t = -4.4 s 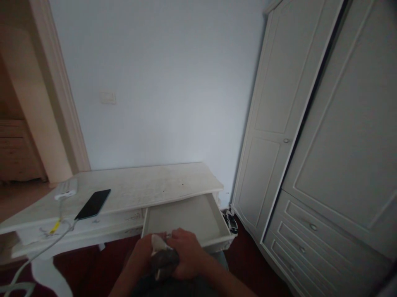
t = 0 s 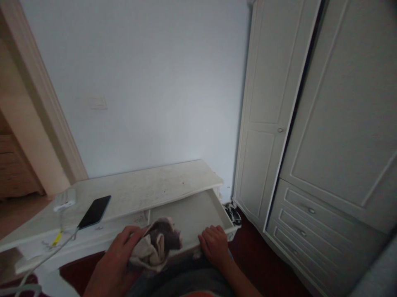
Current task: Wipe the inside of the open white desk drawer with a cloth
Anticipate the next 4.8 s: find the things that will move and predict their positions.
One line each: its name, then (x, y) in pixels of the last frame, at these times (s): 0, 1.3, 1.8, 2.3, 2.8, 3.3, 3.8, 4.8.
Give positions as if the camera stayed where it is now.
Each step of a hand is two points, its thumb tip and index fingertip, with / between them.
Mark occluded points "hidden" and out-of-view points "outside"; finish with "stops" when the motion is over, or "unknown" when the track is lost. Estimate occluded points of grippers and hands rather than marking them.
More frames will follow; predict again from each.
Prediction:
gray and cream cleaning cloth: (154, 246) (171, 261) (230, 242) (179, 255) (224, 247) (185, 253) (219, 248) (198, 257)
left hand: (145, 263)/(151, 236) (157, 275)/(166, 245) (219, 252)/(221, 231) (157, 267)/(171, 243) (207, 257)/(213, 235) (160, 263)/(175, 241) (202, 250)/(208, 236) (178, 258)/(188, 241)
right hand: (201, 235)/(204, 243) (223, 219)/(220, 217) stops

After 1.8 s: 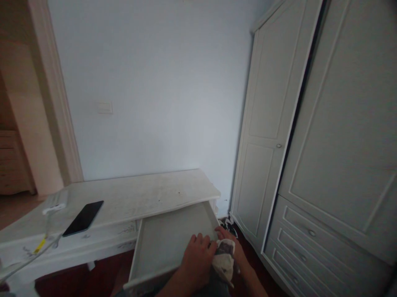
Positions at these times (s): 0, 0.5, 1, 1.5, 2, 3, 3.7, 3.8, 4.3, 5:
gray and cream cleaning cloth: (224, 259) (169, 270) (217, 265) (174, 268) (212, 266) (188, 274) (171, 281) (170, 281) (170, 281) (151, 228)
left hand: (211, 270)/(215, 247) (144, 282)/(161, 255) (198, 275)/(206, 250) (147, 278)/(165, 253) (193, 266)/(200, 250) (167, 274)/(180, 255) (140, 282)/(160, 261) (140, 283)/(160, 262) (139, 285)/(159, 262) (140, 246)/(144, 227)

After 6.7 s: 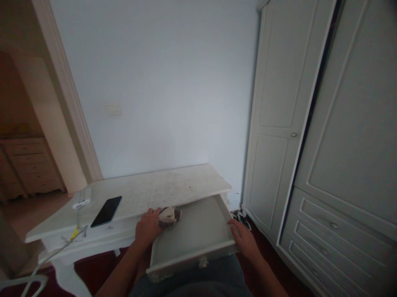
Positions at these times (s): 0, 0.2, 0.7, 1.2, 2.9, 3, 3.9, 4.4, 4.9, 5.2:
gray and cream cleaning cloth: (169, 216) (168, 215) (167, 214) (161, 224) hidden hidden (181, 264) (231, 265) (164, 262) (217, 259)
left hand: (160, 222)/(161, 212) (161, 220)/(161, 211) (161, 220)/(160, 212) (160, 237)/(159, 224) unknown

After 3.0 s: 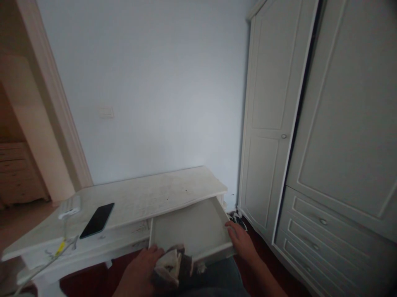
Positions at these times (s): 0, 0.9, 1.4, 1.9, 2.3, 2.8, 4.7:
gray and cream cleaning cloth: hidden (179, 271) (229, 267) (161, 270) (215, 262) (187, 270) (227, 220)
right hand: (228, 227)/(224, 227) (228, 227)/(224, 227) (229, 228)/(224, 226) (228, 228)/(224, 227) (228, 228)/(224, 227) (228, 228)/(224, 227) (224, 221)/(224, 212)

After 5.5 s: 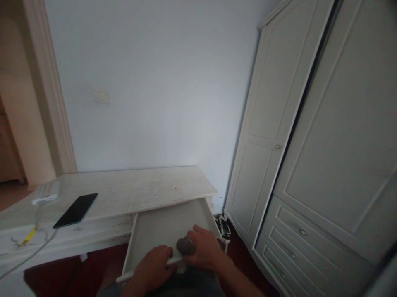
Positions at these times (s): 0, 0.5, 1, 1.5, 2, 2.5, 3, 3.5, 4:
gray and cream cleaning cloth: (187, 246) (210, 233) (163, 253) (169, 246) (198, 234) (155, 253) (198, 239) (160, 255) (185, 248)
left hand: (173, 264)/(172, 258) (156, 272)/(157, 253) (152, 269)/(153, 264) (158, 269)/(151, 268) (158, 270)/(151, 267) (155, 269)/(150, 266) (158, 269)/(150, 267) (152, 269)/(151, 268) (157, 270)/(150, 268)
right hand: (184, 260)/(189, 243) (208, 242)/(210, 232) (157, 272)/(164, 251) (164, 258)/(173, 243) (195, 240)/(199, 236) (148, 270)/(159, 250) (194, 250)/(197, 240) (153, 275)/(164, 251) (181, 262)/(186, 245)

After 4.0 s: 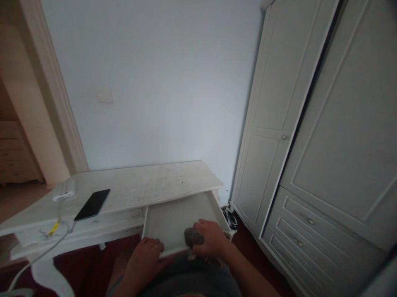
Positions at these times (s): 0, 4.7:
gray and cream cleaning cloth: (194, 238) (219, 203)
left hand: (169, 257)/(164, 256) (146, 263)/(136, 260)
right hand: (192, 250)/(195, 234) (219, 191)/(221, 193)

